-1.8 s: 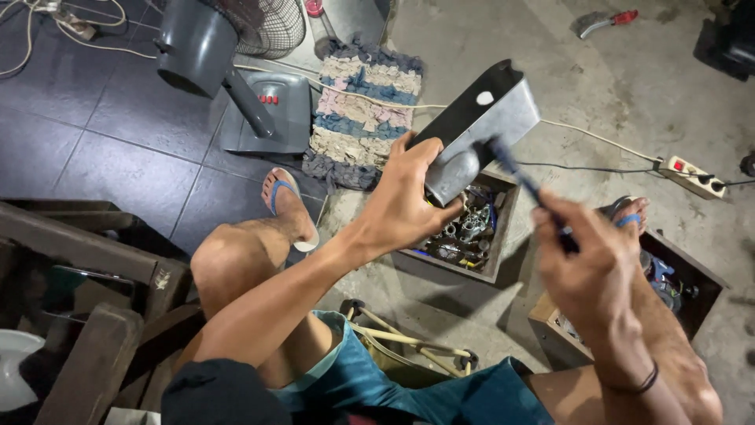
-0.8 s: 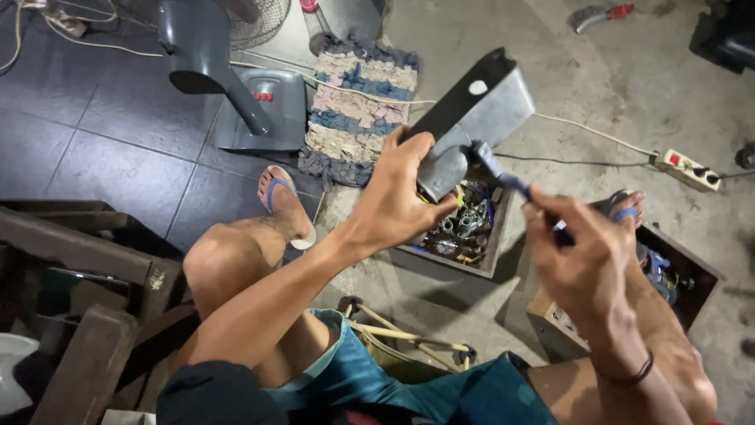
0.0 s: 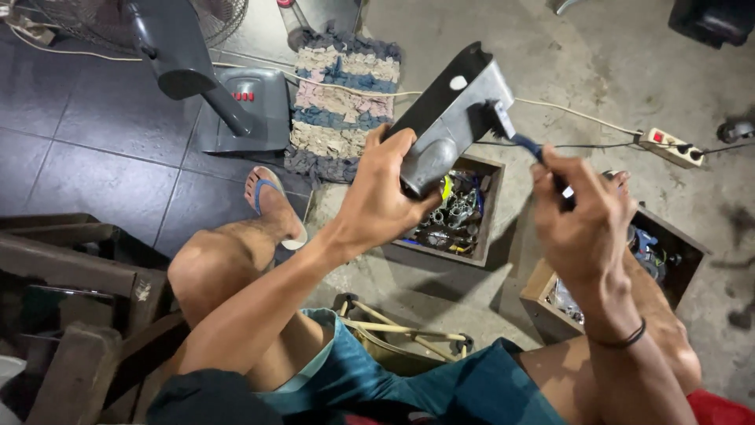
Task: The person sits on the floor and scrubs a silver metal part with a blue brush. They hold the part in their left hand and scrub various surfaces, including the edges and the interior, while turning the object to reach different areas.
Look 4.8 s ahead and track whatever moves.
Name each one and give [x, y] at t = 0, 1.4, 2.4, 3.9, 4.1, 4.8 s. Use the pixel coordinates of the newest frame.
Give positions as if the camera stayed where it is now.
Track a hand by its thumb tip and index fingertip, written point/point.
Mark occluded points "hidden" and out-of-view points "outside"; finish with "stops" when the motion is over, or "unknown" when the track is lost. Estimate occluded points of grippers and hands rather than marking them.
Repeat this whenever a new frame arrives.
blue brush: [531, 148] [500, 176] [510, 161] [500, 172] [528, 149] [495, 179]
right hand: [539, 170]/[543, 164] [506, 191]/[514, 184] [517, 185]/[523, 179] [505, 193]/[510, 183] [536, 171]/[543, 168] [503, 200]/[509, 195]

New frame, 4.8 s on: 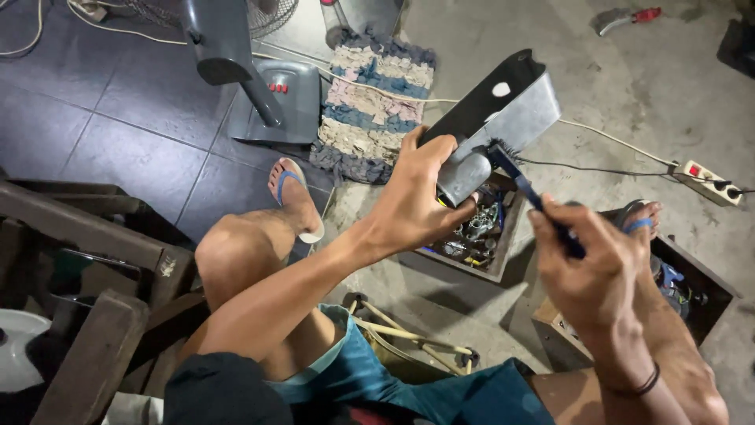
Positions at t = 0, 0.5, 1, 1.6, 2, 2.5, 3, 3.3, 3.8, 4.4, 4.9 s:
blue brush: [533, 196] [539, 194] [565, 180] [565, 181] [532, 199] [550, 184] [565, 177] [574, 172] [542, 193] [541, 188] [533, 189]
right hand: [539, 219]/[545, 214] [541, 219]/[548, 215] [565, 200]/[576, 196] [568, 201]/[575, 196] [534, 221]/[545, 212] [552, 207]/[558, 210] [566, 199]/[576, 188] [573, 193]/[586, 186] [544, 215]/[551, 208] [550, 209]/[554, 204] [538, 211]/[544, 211]

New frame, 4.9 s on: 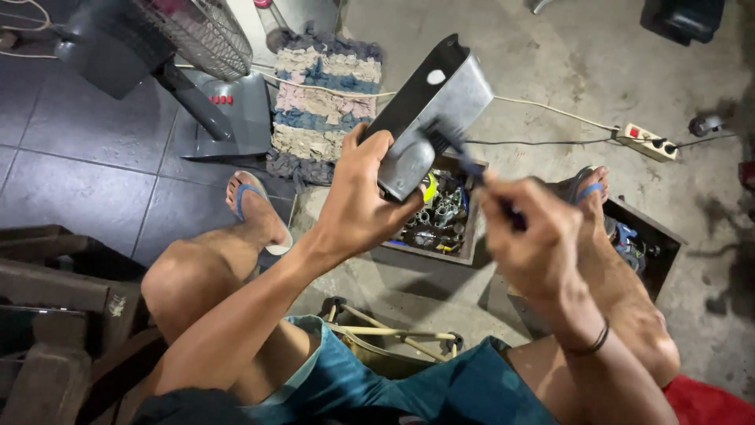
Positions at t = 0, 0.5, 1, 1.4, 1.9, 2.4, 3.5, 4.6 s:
blue brush: [477, 172] [504, 144] [467, 174] [498, 153] [468, 181] [511, 146] [497, 159] [492, 167]
left hand: [432, 185]/[395, 179] [423, 194]/[404, 165] [428, 194]/[405, 170] [427, 200]/[405, 169] [426, 200]/[406, 176] [426, 202]/[406, 173] [431, 198]/[402, 175] [426, 189]/[391, 177]
right hand: [484, 194]/[490, 193] [507, 165]/[514, 165] [467, 198]/[471, 195] [504, 174]/[508, 171] [466, 201]/[469, 202] [513, 168]/[518, 166] [501, 181]/[505, 177] [499, 186]/[506, 175]

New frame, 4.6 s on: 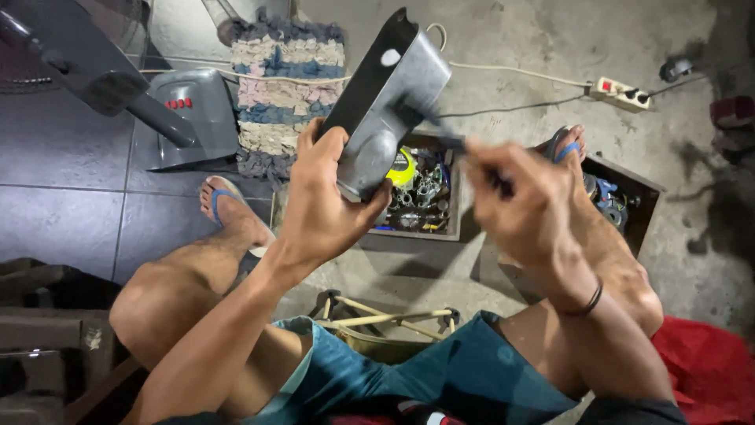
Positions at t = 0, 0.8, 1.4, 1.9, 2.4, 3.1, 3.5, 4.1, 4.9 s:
silver metal housing: [385, 104] [385, 102] [386, 106] [392, 112] [386, 107] [442, 122] [454, 125] [436, 182] [403, 187]
blue brush: [455, 144] [432, 162] [424, 164] [467, 118] [457, 124] [544, 68] [554, 78] [528, 103] [530, 134]
left hand: [389, 177]/[350, 170] [393, 174]/[355, 174] [393, 176]/[362, 177] [398, 195]/[371, 170] [389, 188]/[366, 159] [410, 206]/[406, 154] [405, 191]/[403, 94] [371, 156]/[425, 186] [359, 156]/[397, 180]
right hand: [465, 163]/[471, 152] [441, 185]/[448, 175] [434, 186]/[440, 176] [479, 140]/[476, 146] [470, 147]/[474, 147] [527, 105]/[540, 83] [537, 111]/[562, 73] [524, 135]/[531, 84] [556, 135]/[550, 130]

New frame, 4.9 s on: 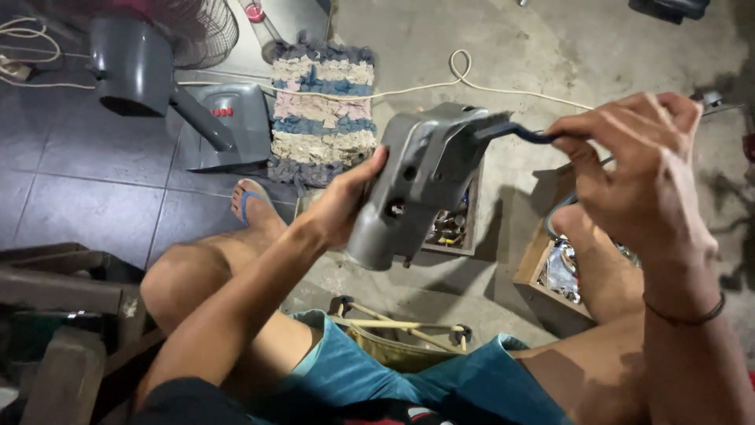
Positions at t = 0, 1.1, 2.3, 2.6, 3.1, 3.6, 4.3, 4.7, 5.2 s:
silver metal housing: [419, 183] [424, 203] [413, 206] stops
blue brush: [537, 137] [505, 163] [479, 194] [480, 194] [494, 176] [475, 195] [498, 178] [476, 196] [485, 187]
left hand: [381, 151]/[414, 177] [404, 155]/[434, 141] [418, 182]/[427, 137] [421, 181]/[432, 137] [421, 185]/[426, 134] [414, 181]/[421, 132] stops
right hand: [561, 138]/[554, 133] [474, 186]/[504, 162] [449, 221]/[474, 199] [451, 212]/[474, 186] [467, 199]/[498, 173] [449, 222]/[472, 199] [467, 202]/[500, 172] [451, 221]/[479, 192] [458, 212]/[486, 183]

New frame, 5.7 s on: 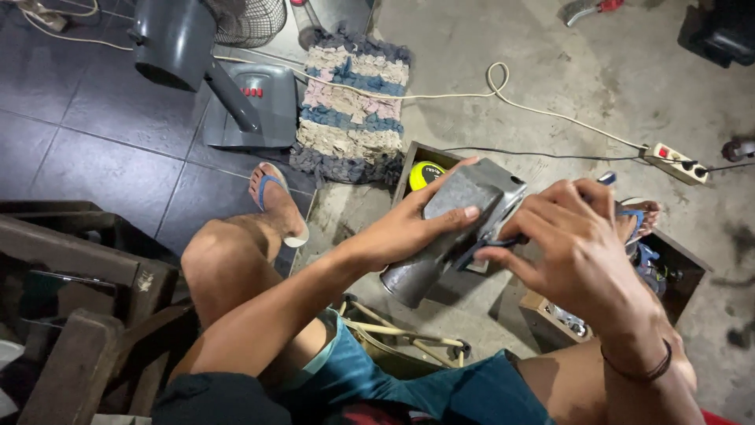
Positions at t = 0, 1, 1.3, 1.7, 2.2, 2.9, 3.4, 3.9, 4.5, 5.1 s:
blue brush: [512, 241] [513, 238] [517, 238] [538, 222] [526, 231] [542, 226] [542, 225] [532, 227] [613, 197] [544, 222]
right hand: [476, 263]/[509, 238] [489, 258]/[514, 236] [491, 256]/[517, 233] [505, 237]/[544, 221] [496, 253]/[526, 232] [502, 244]/[537, 226] [500, 241]/[540, 227] [499, 248]/[530, 228] [563, 207]/[608, 200] [512, 237]/[547, 218]

